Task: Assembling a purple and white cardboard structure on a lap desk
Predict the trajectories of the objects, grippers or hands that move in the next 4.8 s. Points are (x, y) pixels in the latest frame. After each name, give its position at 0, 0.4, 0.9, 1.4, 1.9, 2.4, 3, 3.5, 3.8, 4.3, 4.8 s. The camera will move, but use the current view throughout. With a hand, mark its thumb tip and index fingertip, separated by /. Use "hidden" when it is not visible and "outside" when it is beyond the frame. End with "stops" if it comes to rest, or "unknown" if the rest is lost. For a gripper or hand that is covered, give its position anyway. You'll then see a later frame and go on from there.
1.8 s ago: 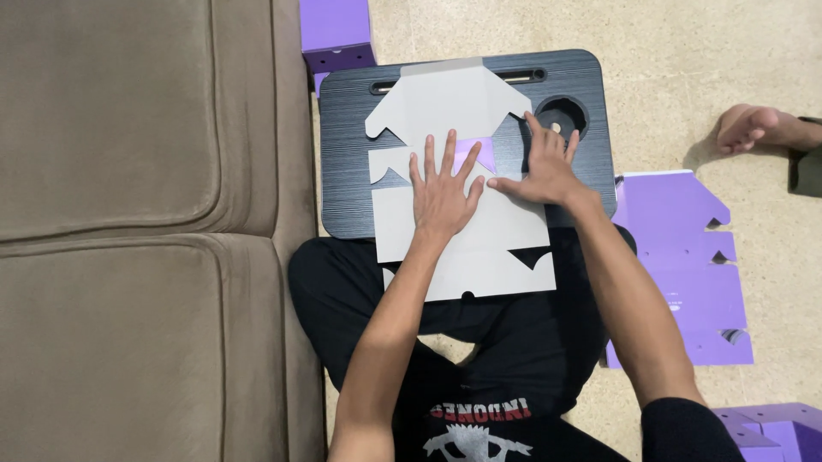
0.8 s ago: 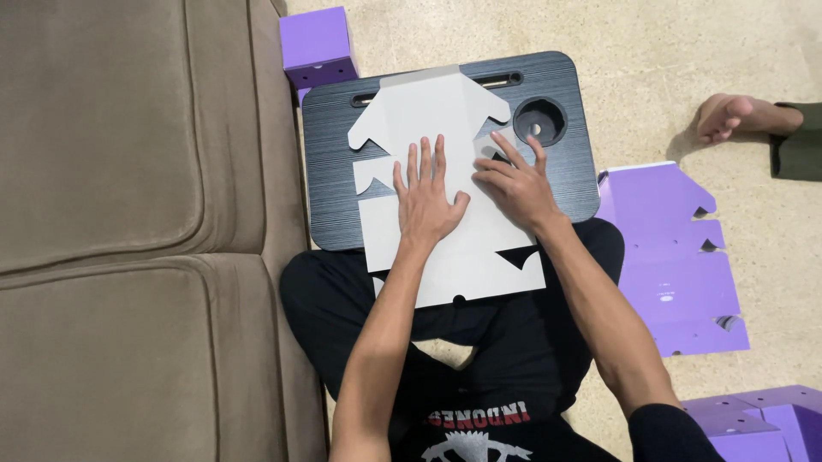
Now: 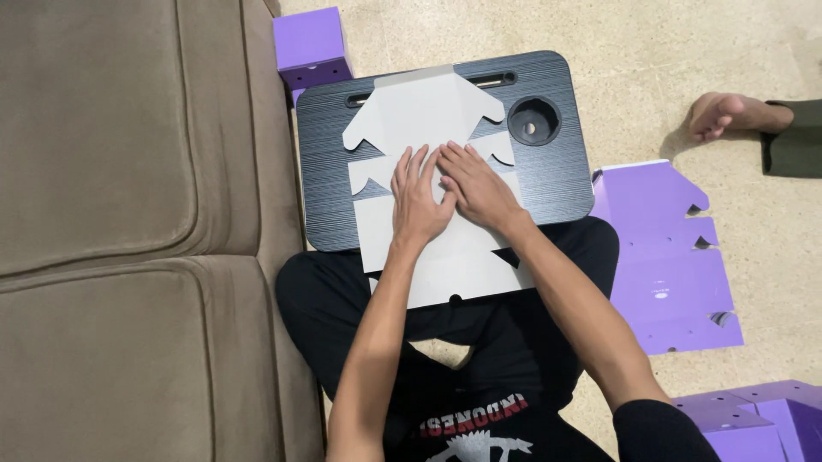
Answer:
left hand: (449, 195)/(437, 149) (422, 173)/(411, 149) (382, 196)/(360, 173) (412, 195)/(400, 164) (418, 207)/(418, 179) (417, 206)/(419, 180) (401, 169)/(401, 150) (407, 183)/(399, 142) (406, 186)/(399, 146) (401, 173)/(381, 130) (410, 188)/(383, 124)
right hand: (439, 180)/(433, 156) (432, 184)/(429, 154) (433, 183)/(430, 155) (432, 183)/(429, 155) (434, 186)/(422, 156) (434, 189)/(420, 175) stops

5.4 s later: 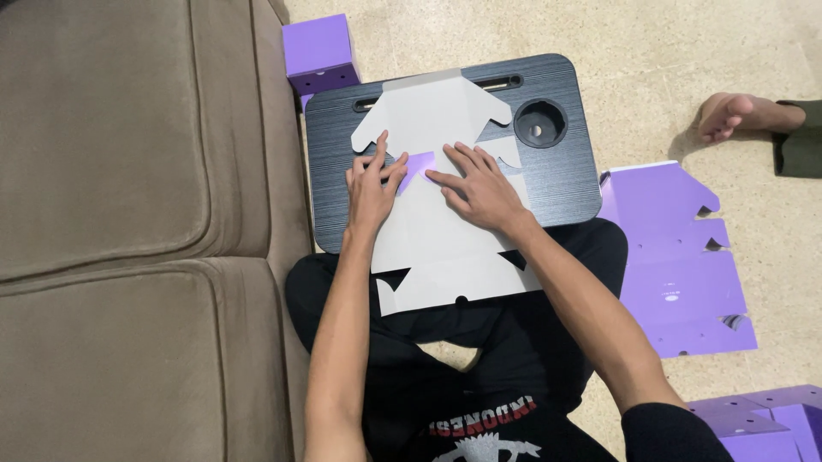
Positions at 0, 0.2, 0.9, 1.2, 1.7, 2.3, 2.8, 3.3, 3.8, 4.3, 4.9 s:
left hand: (408, 170)/(387, 135) (408, 169)/(390, 137) (420, 196)/(393, 137) (407, 174)/(396, 140) (409, 177)/(391, 137) (406, 177)/(404, 144) (415, 179)/(409, 147) (418, 194)/(407, 144) (405, 175)/(398, 141) (416, 192)/(398, 132) (416, 190)/(396, 142)
right hand: (441, 192)/(429, 178) (441, 192)/(430, 179) (441, 192)/(428, 178) (441, 192)/(428, 178) (441, 192)/(428, 179) (440, 192)/(428, 179) (441, 193)/(428, 179) (441, 192)/(430, 179) (440, 192)/(429, 179) (441, 192)/(429, 179) (441, 191)/(433, 162)

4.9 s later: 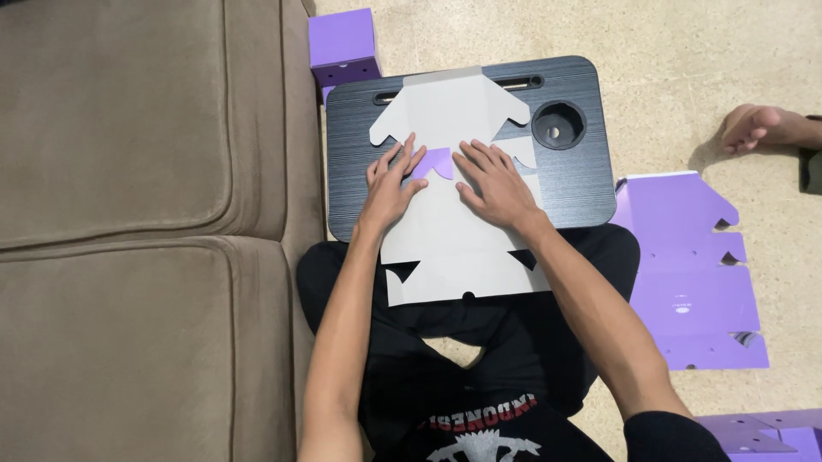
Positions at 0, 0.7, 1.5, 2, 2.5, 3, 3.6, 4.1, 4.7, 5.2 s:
white and purple cardboard box blank: (456, 185) (456, 185) (456, 176) (454, 172) (452, 162) stops
left hand: (430, 184)/(413, 136) (411, 177)/(415, 172) (500, 233)/(478, 183) (502, 219)/(485, 179) (499, 212)/(482, 168) (499, 211)/(484, 169) (502, 209)/(485, 168) (501, 210)/(484, 168) (461, 186)/(468, 154) (485, 190)/(483, 163)
right hand: (455, 186)/(449, 157) (455, 185)/(451, 160) (478, 159)/(459, 153) (518, 176)/(510, 162) (517, 245)/(535, 212) (538, 224)/(556, 199) (528, 201)/(544, 187) (530, 190)/(545, 181) (489, 221)/(481, 214) (500, 155)/(515, 124)

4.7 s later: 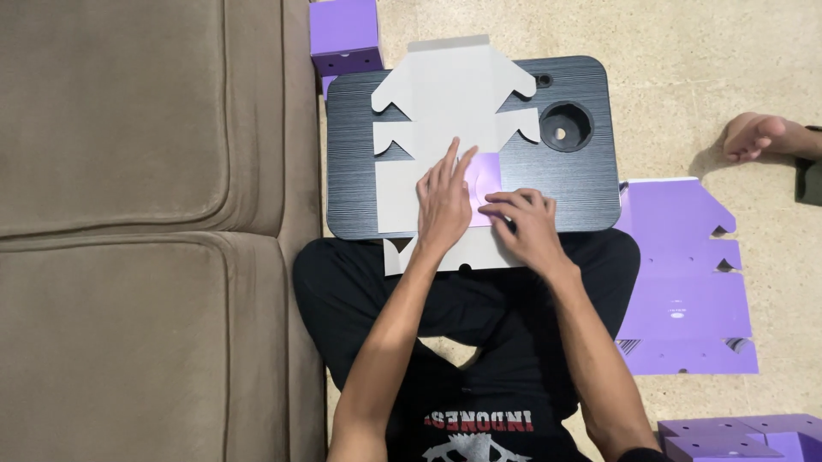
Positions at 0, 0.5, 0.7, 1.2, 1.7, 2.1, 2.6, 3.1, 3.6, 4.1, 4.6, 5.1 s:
left hand: (464, 183)/(474, 149) (489, 188)/(487, 159) stops
right hand: (491, 219)/(483, 212) (504, 152)/(521, 121) (500, 149)/(531, 108) (497, 152)/(531, 107) (497, 180)/(523, 122) (499, 216)/(527, 149) (501, 161)/(532, 101) (490, 150)/(527, 100) (497, 185)/(525, 129) (497, 226)/(524, 158) (492, 183)/(546, 135) (495, 152)/(550, 110)

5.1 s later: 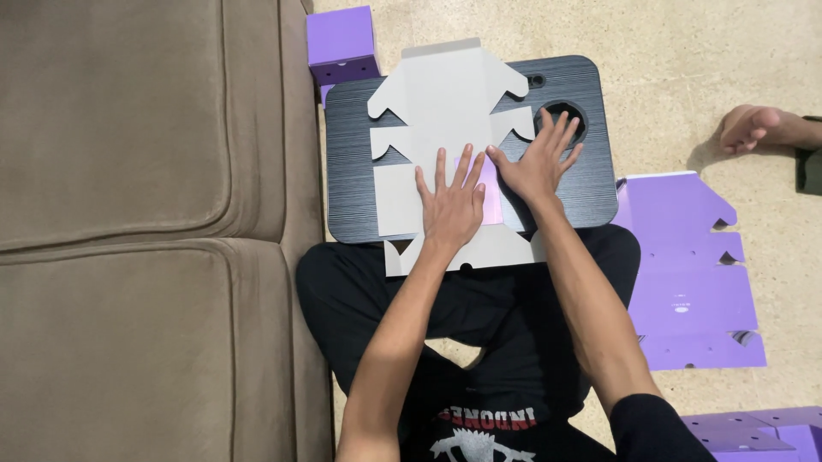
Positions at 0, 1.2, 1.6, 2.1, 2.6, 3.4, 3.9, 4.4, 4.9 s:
left hand: (481, 186)/(482, 155) (480, 185)/(481, 154) (471, 175)/(457, 145) (465, 176)/(470, 164) (452, 172)/(428, 139) (464, 183)/(448, 154) (407, 194)/(368, 171) (395, 176)/(376, 147) (440, 190)/(421, 159)
right hand: (489, 154)/(542, 110) (496, 225)/(533, 175) (485, 231)/(526, 175) (517, 213)/(559, 174) (454, 184)/(450, 151) (439, 196)/(440, 154) (432, 189)/(439, 154) (444, 177)/(437, 159) (443, 189)/(445, 151)

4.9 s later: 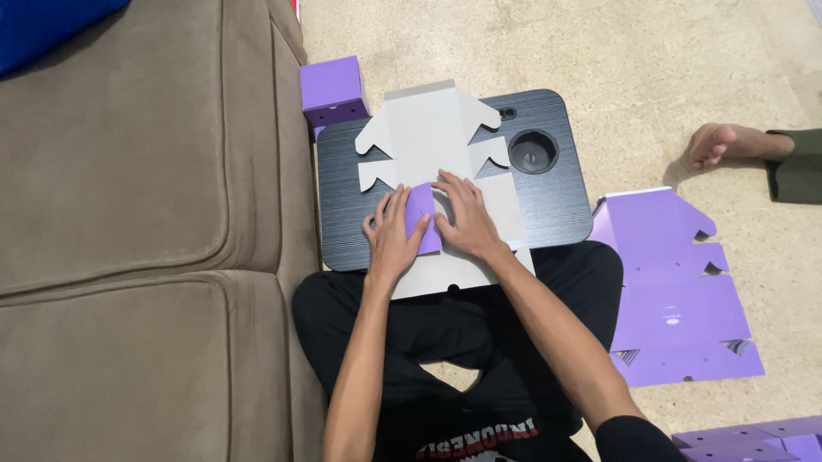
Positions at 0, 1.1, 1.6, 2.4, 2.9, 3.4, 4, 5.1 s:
left hand: (428, 216)/(409, 189) (426, 236)/(409, 197) (416, 237)/(415, 205) (422, 256)/(415, 204) (419, 238)/(416, 205) (423, 255)/(416, 203) (412, 226)/(417, 203) (425, 249)/(416, 201)
right hand: (431, 215)/(431, 180) (421, 253)/(420, 198) (423, 252)/(420, 198) (422, 250)/(420, 198) (422, 245)/(421, 199) stops

